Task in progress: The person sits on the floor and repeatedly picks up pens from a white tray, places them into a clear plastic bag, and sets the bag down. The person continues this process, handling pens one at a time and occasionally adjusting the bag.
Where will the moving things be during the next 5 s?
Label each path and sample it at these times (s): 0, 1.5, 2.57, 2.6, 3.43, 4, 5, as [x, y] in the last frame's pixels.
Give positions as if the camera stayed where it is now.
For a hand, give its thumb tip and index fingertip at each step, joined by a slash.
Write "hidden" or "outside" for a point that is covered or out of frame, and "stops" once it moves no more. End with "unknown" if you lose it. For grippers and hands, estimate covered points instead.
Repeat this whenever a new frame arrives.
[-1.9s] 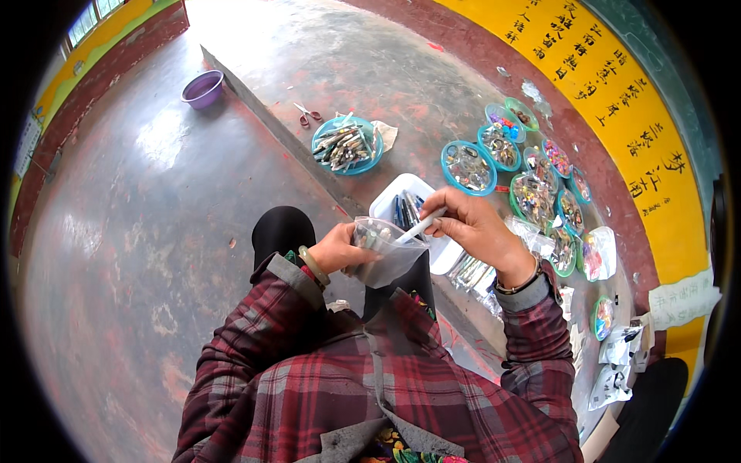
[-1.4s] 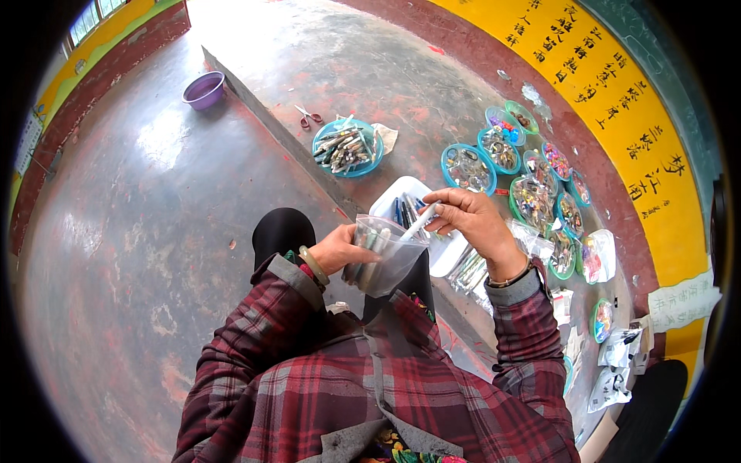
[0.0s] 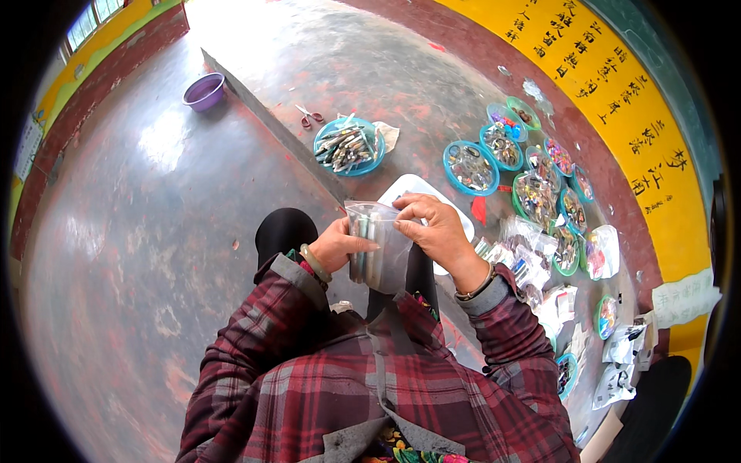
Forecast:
clear plastic zip bag of pens: [377, 247] [343, 236] [389, 255] [390, 254] [382, 254] [380, 248] [340, 226]
clear pen with blue cap: hidden hidden [462, 235] [459, 236] [395, 252] hidden hidden
left hand: [373, 245]/[382, 221] [342, 241]/[343, 216] [385, 263]/[390, 241] [385, 263]/[390, 241] [382, 258]/[387, 237] [373, 250]/[382, 222] [329, 232]/[336, 212]
right hand: [398, 227]/[398, 221] [423, 246]/[426, 245] [504, 236]/[511, 224] [501, 236]/[509, 223] [406, 239]/[408, 230] [407, 237]/[407, 234] [430, 237]/[430, 234]

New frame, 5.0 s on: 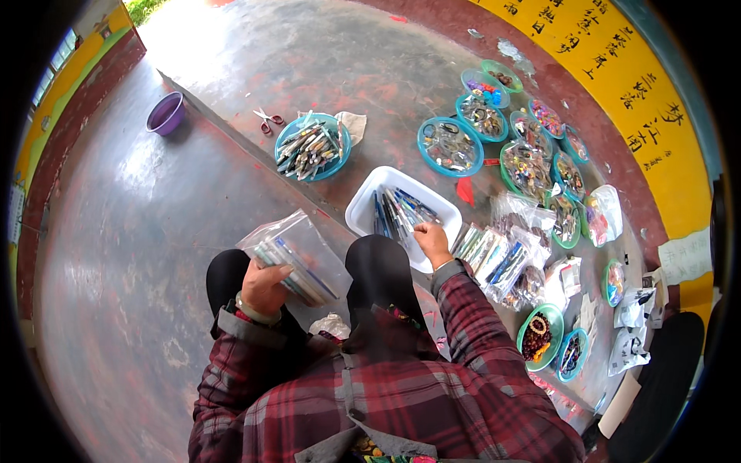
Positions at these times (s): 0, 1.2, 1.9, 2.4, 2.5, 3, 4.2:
clear plastic zip bag of pens: [296, 259] [278, 279] [351, 303] [367, 335] [367, 333] [340, 330] [285, 290]
slim white pen: hidden [424, 211] [458, 274] [436, 326] [424, 326] [354, 320] hidden
left hand: [285, 271]/[291, 244] [273, 286]/[279, 257] [347, 320]/[356, 289] [363, 346]/[375, 313] [364, 343]/[373, 313] [339, 334]/[344, 306] [286, 298]/[286, 268]
right hand: [414, 231]/[415, 227] [450, 223]/[452, 221] [520, 268]/[518, 249] [472, 307]/[475, 281] [456, 306]/[459, 282] [363, 299]/[365, 285] [428, 225]/[425, 219]

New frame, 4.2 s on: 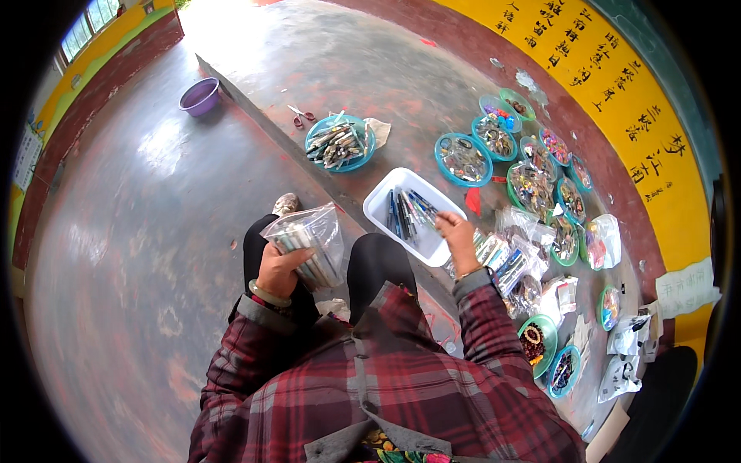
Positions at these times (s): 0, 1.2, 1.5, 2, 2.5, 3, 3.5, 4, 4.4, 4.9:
clear plastic zip bag of pens: [308, 247] [326, 253] [337, 260] [350, 268] [346, 268] [334, 267] [333, 269] [330, 266] [328, 265] [321, 259]
clear pen with blue markings: hidden hidden [441, 223] [421, 230] [367, 246] hidden hidden hidden hidden hidden
left hand: [308, 253]/[312, 228] [329, 259]/[330, 238] [338, 265]/[339, 245] [349, 278]/[353, 254] [344, 276]/[349, 254] [339, 271]/[342, 243] [337, 272]/[338, 244] [331, 271]/[332, 245] [334, 274]/[337, 249] [323, 266]/[324, 239]
right hand: [438, 219]/[436, 215] [429, 234]/[428, 236] [469, 229]/[466, 229] [462, 216]/[462, 197] [379, 236]/[381, 221] [354, 251]/[352, 236] [349, 258]/[339, 240] [352, 256]/[353, 248] [355, 253]/[359, 251] [430, 216]/[428, 218]

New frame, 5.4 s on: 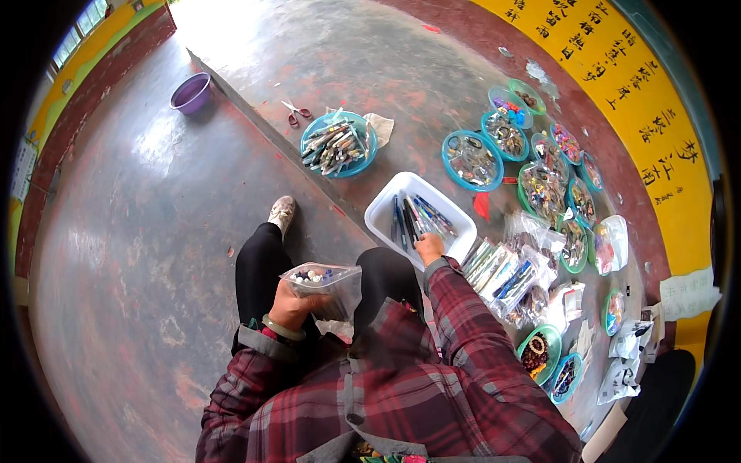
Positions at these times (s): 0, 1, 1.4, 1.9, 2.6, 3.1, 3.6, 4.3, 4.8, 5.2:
clear plastic zip bag of pens: [325, 289] [336, 292] [348, 296] [350, 299] [329, 299] [327, 297] [314, 291] [311, 281] [313, 277] [315, 286]
black pen: [409, 223] [424, 225] [438, 273] [392, 303] hidden hidden hidden hidden hidden hidden
left hand: [329, 302]/[328, 275] [340, 301]/[341, 275] [349, 304]/[351, 279] [350, 306]/[352, 282] [335, 302]/[338, 272] [321, 301]/[326, 267] [305, 291]/[314, 257] [300, 285]/[306, 248] [298, 283]/[306, 247] [290, 293]/[311, 252]
right hand: [415, 243]/[419, 242] [455, 242]/[454, 236] [486, 258]/[491, 240] [438, 268]/[436, 249] [359, 283]/[353, 268] [358, 296]/[357, 290] [352, 300]/[355, 295] [356, 305]/[356, 299] [363, 301]/[368, 301] [366, 297]/[369, 294]

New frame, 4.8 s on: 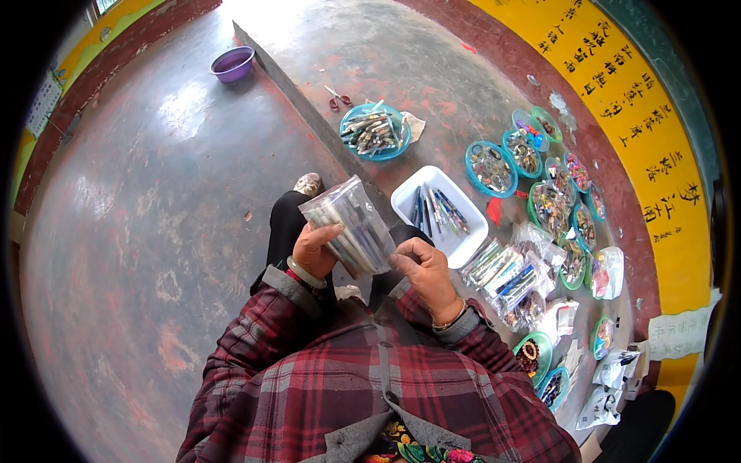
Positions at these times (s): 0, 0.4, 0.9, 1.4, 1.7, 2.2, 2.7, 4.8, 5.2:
clear plastic zip bag of pens: [351, 227] [353, 235] [353, 233] [363, 251] [365, 253] [365, 254] [359, 249] [386, 271] [383, 269]
dark grey pen: hidden hidden hidden hidden hidden hidden [426, 217] [430, 225] [396, 251]
left hand: [338, 228]/[348, 201] [334, 232]/[355, 203] [336, 233]/[354, 205] [360, 262]/[375, 230] [363, 268]/[379, 235] [365, 262]/[374, 234] [356, 255]/[367, 231] [380, 269]/[394, 247] [378, 264]/[391, 246]
right hand: [393, 258]/[396, 259] [396, 255]/[398, 253] [395, 263]/[396, 260] [383, 284]/[380, 278] [380, 285]/[376, 277] [380, 288]/[378, 278] [436, 239]/[437, 238] [453, 202]/[451, 195] [407, 241]/[408, 238]

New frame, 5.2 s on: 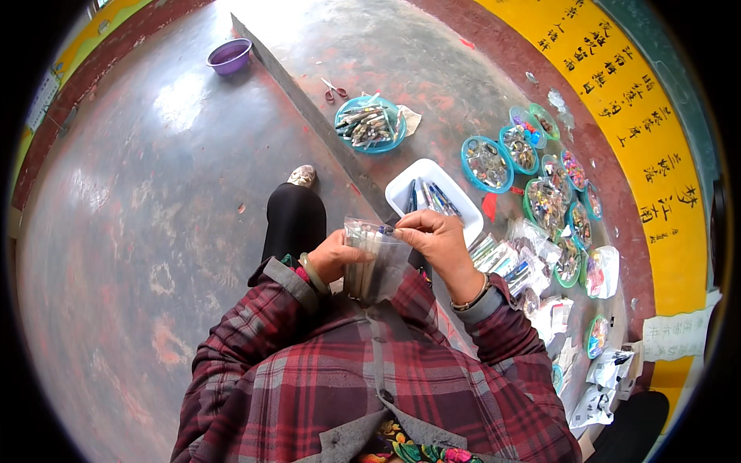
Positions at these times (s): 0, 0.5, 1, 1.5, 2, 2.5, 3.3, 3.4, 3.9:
clear plastic zip bag of pens: [375, 262] [375, 261] [372, 260] [368, 256] [339, 251] [349, 249] [361, 246] [365, 248] [374, 256]
teal blue pen: [414, 201] [414, 201] [414, 201] [414, 201] [414, 201] [411, 208] [456, 192] [461, 188] [421, 196]
left hand: [370, 256]/[383, 238] [370, 256]/[383, 237] [357, 261]/[382, 231] [351, 267]/[383, 238] [323, 249]/[344, 231] [337, 254]/[351, 229] [354, 249]/[367, 227] [358, 249]/[371, 226] [366, 257]/[381, 233]
right hand: [400, 233]/[400, 230] [407, 247]/[409, 247] [405, 241]/[404, 243] [396, 238]/[395, 241] [441, 207]/[440, 207] [414, 228]/[418, 227] [487, 203]/[485, 199] [496, 195]/[492, 190] [452, 159]/[445, 164]

